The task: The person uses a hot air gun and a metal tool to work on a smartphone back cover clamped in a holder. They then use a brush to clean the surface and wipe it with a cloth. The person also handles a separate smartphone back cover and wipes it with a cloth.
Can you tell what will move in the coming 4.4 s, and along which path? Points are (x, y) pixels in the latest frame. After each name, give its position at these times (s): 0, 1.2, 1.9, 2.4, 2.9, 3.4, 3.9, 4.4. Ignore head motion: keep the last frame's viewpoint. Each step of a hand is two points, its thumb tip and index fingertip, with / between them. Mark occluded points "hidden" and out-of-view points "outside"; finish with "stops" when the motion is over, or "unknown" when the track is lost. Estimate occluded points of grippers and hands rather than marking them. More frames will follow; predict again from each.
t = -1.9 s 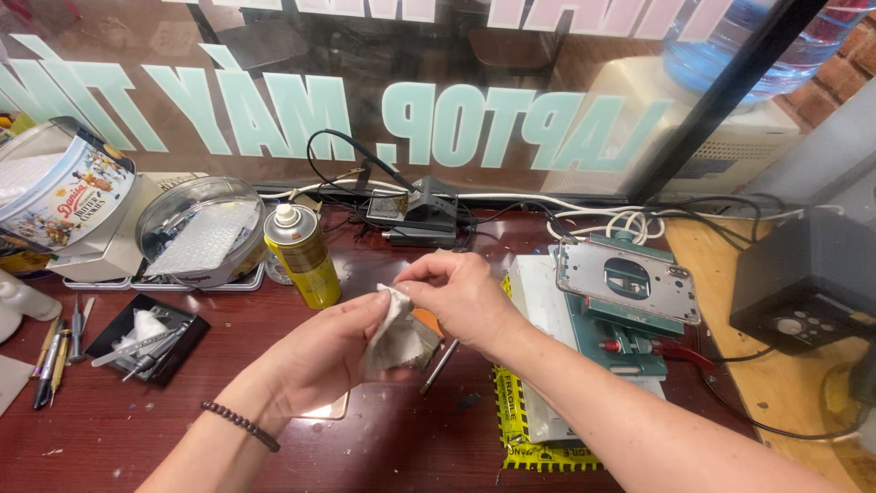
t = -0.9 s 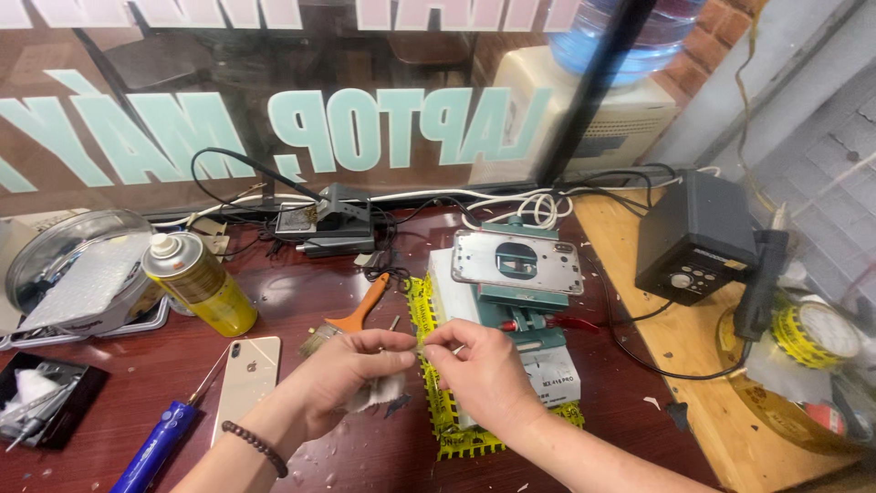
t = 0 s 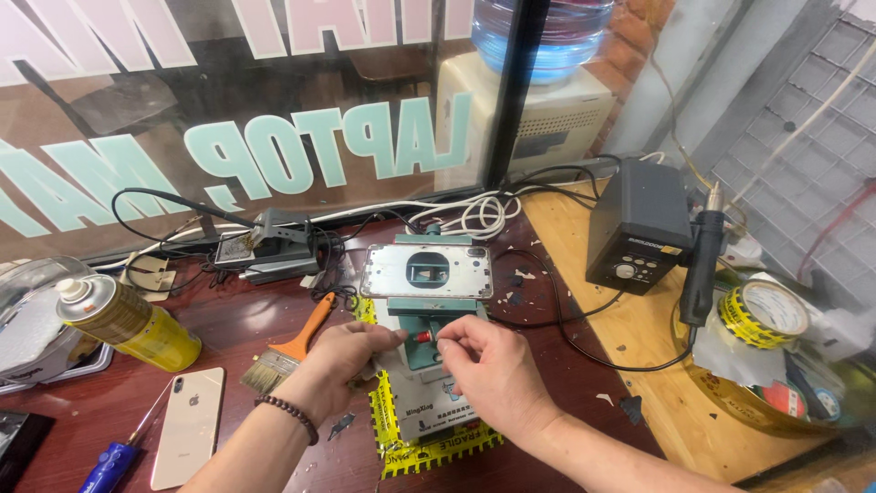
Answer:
small white cloth: (367, 370) (216, 339) (61, 289) (55, 289) (72, 290) (382, 242) (402, 248) (464, 244)
left hand: (400, 336)/(389, 341) (201, 341)/(191, 339) (120, 293)/(84, 276) (124, 297)/(87, 278) (131, 305)/(70, 280) (354, 293)/(299, 239) (443, 310)/(378, 232) (466, 324)/(422, 229)
right hand: (440, 345)/(438, 346) (208, 330)/(205, 325) (67, 289)/(60, 282) (51, 291)/(46, 282) (64, 276)/(59, 271) (388, 239)/(382, 227) (420, 250)/(413, 250) (471, 247)/(464, 240)

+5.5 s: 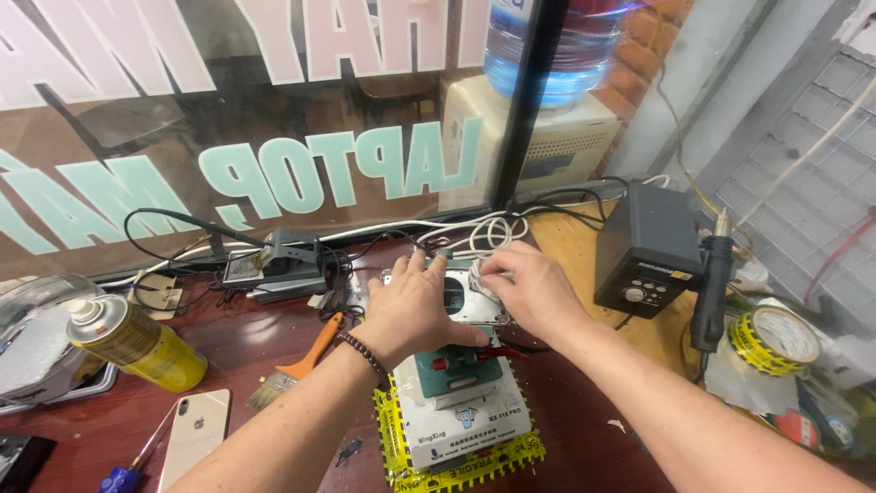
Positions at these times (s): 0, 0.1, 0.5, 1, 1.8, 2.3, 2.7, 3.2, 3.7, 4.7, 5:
small white cloth: (482, 278) (483, 285) (473, 311) (534, 272) (493, 277) (496, 269) (481, 265) (470, 265) (508, 275) (457, 312) (373, 302)
left hand: (481, 351)/(437, 253) (479, 351)/(434, 255) (473, 354)/(436, 251) (469, 353)/(437, 252) (469, 355)/(435, 252) (468, 355)/(435, 253) (469, 355)/(435, 253) (468, 358)/(436, 257) (471, 356)/(434, 255) (405, 336)/(373, 270) (408, 335)/(384, 282)
right hand: (488, 283)/(488, 278) (491, 293)/(491, 289) (481, 310)/(479, 306) (537, 270)/(538, 267) (497, 277)/(499, 270) (499, 270)/(502, 272) (485, 267)/(486, 265) (478, 273)/(480, 268) (497, 267)/(496, 263) (468, 322)/(459, 311) (384, 306)/(382, 303)

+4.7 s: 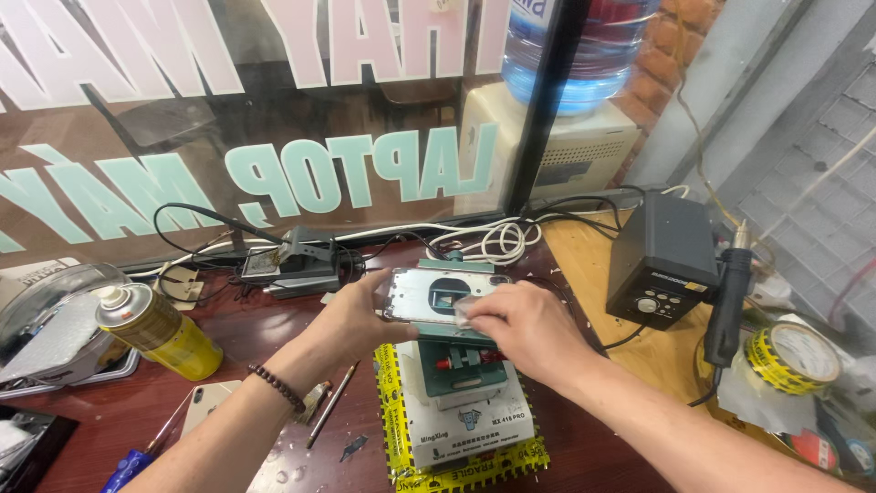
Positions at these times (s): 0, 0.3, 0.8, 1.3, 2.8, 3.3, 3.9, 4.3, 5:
small white cloth: (465, 314) (384, 300) (400, 262) (405, 258) (442, 262) (450, 267) (452, 264) (451, 268) (455, 260)
left hand: (413, 335)/(385, 270) (416, 334)/(396, 282) (421, 335)/(400, 299) (425, 334)/(384, 284) (406, 306)/(380, 272) (404, 269)/(391, 274) (391, 268)/(387, 269) (354, 260)/(350, 262) (402, 269)/(401, 276)
right hand: (475, 323)/(467, 312) (394, 304)/(392, 302) (402, 279)/(401, 274) (409, 263)/(414, 263) (449, 272)/(446, 270) (459, 275)/(458, 272) (457, 273)/(456, 272) (457, 272)/(454, 271) (465, 278)/(461, 276)

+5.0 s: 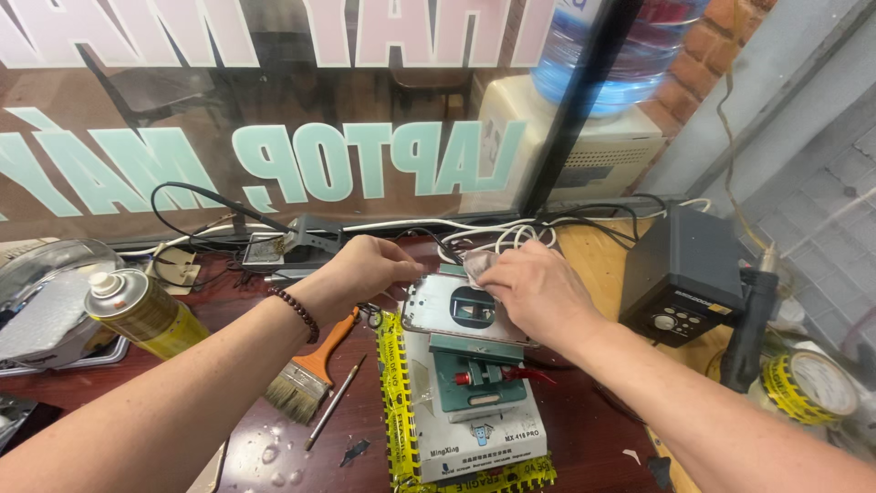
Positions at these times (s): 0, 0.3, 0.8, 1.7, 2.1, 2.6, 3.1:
small white cloth: (478, 267) (478, 268) (524, 284) (535, 287) (541, 346) (530, 312) (483, 324)
left hand: (419, 272)/(416, 278) (427, 273)/(417, 281) (428, 307)/(425, 270) (466, 356)/(432, 267) (445, 358)/(421, 266) (439, 358)/(428, 263) (431, 352)/(431, 266)
right hand: (487, 287)/(483, 285) (485, 288)/(482, 284) (529, 297)/(525, 283) (532, 280)/(530, 270) (529, 333)/(535, 329) (526, 318)/(521, 309) (493, 338)/(489, 331)

